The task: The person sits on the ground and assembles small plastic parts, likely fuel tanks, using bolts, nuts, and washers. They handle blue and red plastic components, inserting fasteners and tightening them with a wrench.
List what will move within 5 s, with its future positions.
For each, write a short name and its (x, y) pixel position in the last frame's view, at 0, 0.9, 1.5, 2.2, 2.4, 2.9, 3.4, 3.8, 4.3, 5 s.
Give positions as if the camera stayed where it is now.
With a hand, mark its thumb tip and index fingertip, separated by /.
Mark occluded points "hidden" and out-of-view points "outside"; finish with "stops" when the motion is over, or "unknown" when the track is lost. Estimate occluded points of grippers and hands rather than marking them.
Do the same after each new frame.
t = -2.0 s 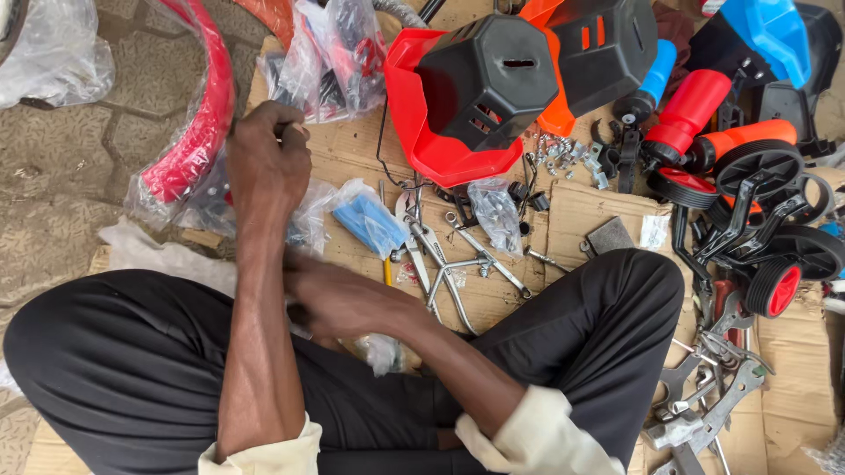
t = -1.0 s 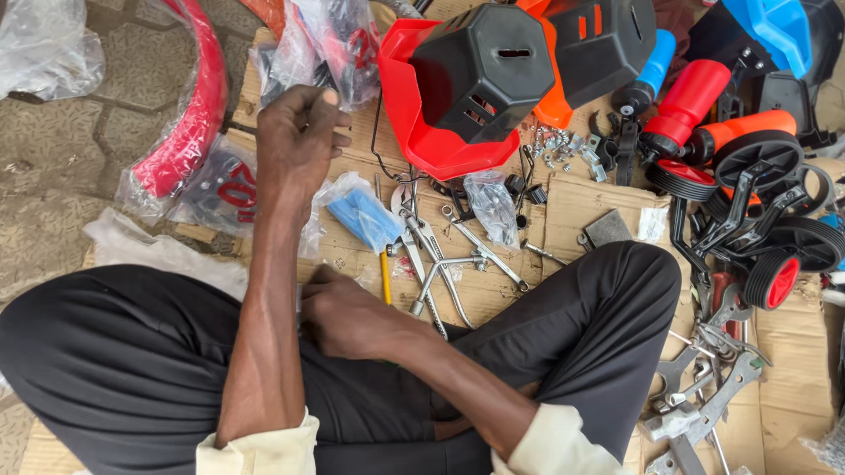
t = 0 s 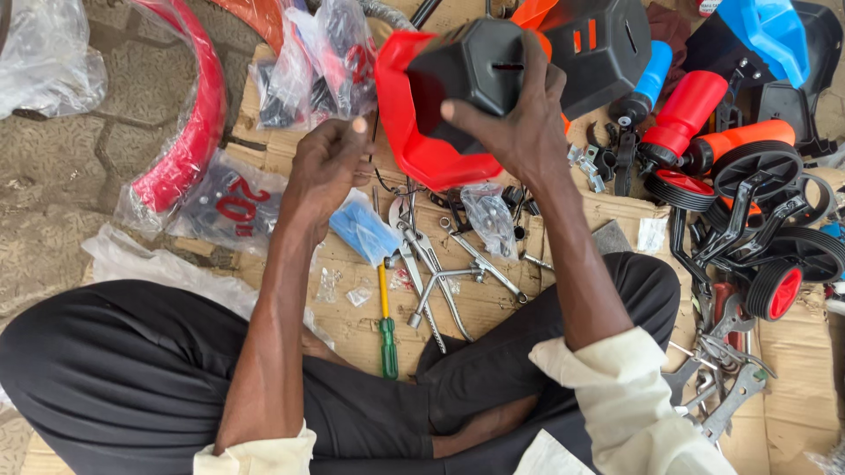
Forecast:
red and black plastic basket: (452, 99) (346, 104) (335, 99) (344, 111) stops
small clear bag of hardware: (490, 218) (490, 217) (547, 191) (469, 207) (481, 209) (442, 202) (441, 206) (473, 189) (492, 188) (464, 211)
left hand: (357, 122)/(366, 140) (376, 213)/(360, 183) (341, 188)/(339, 133) (474, 217)/(463, 188) (465, 215)/(462, 203) (453, 204)/(446, 214) (458, 212)/(452, 215) (456, 207)/(458, 211) (466, 213)/(457, 214) (440, 185)/(441, 179)
right hand: (448, 118)/(534, 35) (484, 187)/(495, 171) (558, 197)/(557, 186) (485, 209)/(477, 203) (476, 194)/(474, 183) (451, 220)/(449, 206) (459, 217)/(457, 213) (481, 206)/(476, 196) (486, 194)/(479, 180) (492, 212)/(491, 190)

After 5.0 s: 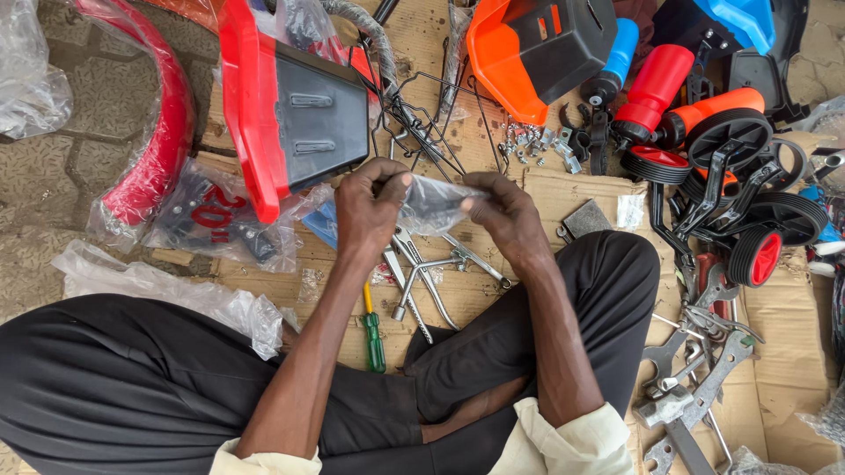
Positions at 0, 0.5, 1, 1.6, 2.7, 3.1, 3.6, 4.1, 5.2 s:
small clear bag of hardware: (433, 205) (450, 191) (417, 241) hidden hidden hidden hidden hidden hidden
small black clamp with bolt: hidden hidden hidden (417, 208) (427, 200) (429, 201) (438, 204) (422, 199) (422, 199)
left hand: (409, 181)/(410, 175) (413, 168)/(410, 162) (420, 181)/(420, 166) (298, 124)/(262, 115) (279, 94)/(241, 78) (398, 185)/(400, 163) (417, 215)/(423, 199) (412, 178)/(412, 203) (414, 186)/(413, 199)
right hand: (464, 204)/(462, 182) (498, 177)/(497, 162) (427, 223)/(433, 210) (279, 348)/(266, 330) (420, 240)/(423, 229) (447, 210)/(442, 203) (449, 200)/(443, 196) (425, 202)/(416, 185) (425, 210)/(414, 193)

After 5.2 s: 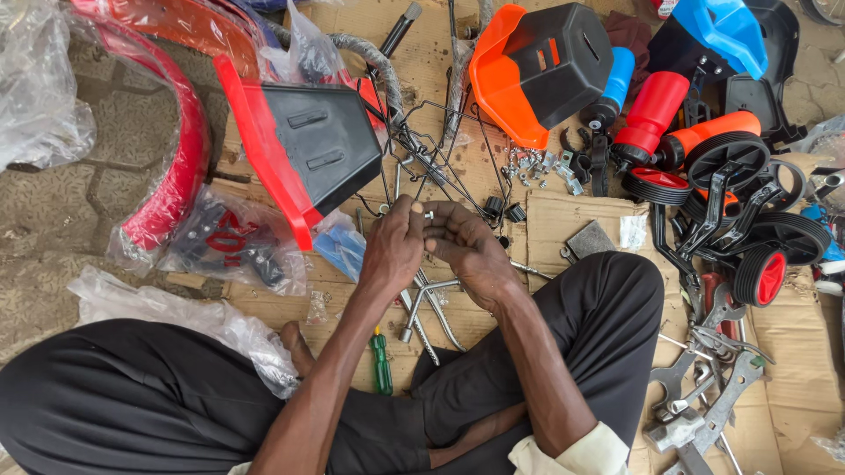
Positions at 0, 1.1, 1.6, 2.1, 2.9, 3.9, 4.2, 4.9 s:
small black clamp with bolt: hidden hidden hidden hidden hidden (397, 227) (402, 227) (434, 233)
left hand: (418, 208)/(418, 220) (423, 217)/(422, 223) (427, 208)/(425, 223) (421, 207)/(419, 228) (406, 207)/(405, 230) (380, 196)/(385, 209) (390, 200)/(392, 217) (425, 210)/(419, 226)
right hand: (430, 231)/(419, 214) (434, 222)/(428, 219) (439, 222)/(437, 219) (431, 224)/(428, 221) (428, 236)/(426, 227) (427, 256)/(428, 248) (417, 253)/(415, 246) (441, 230)/(443, 213)

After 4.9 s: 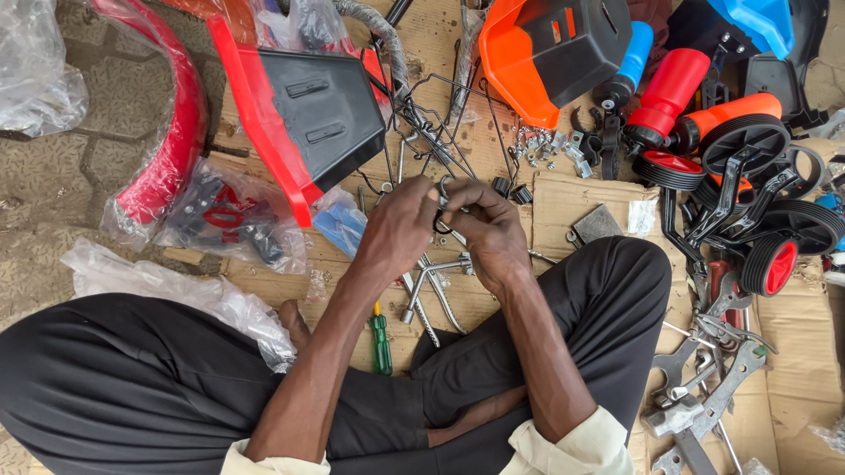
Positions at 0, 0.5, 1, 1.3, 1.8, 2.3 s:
red and black plastic basket: (304, 116) (304, 116) (304, 116) (304, 116) (304, 116) (366, 102)
left hand: (433, 191)/(426, 207) (430, 189)/(427, 202) (430, 195)/(427, 202) (423, 191)/(424, 204) (342, 205)/(371, 197) (345, 186)/(334, 174)
right hand: (449, 212)/(452, 194) (439, 211)/(434, 189) (441, 213)/(434, 193) (447, 209)/(435, 197) (446, 235)/(442, 227) (521, 182)/(519, 178)

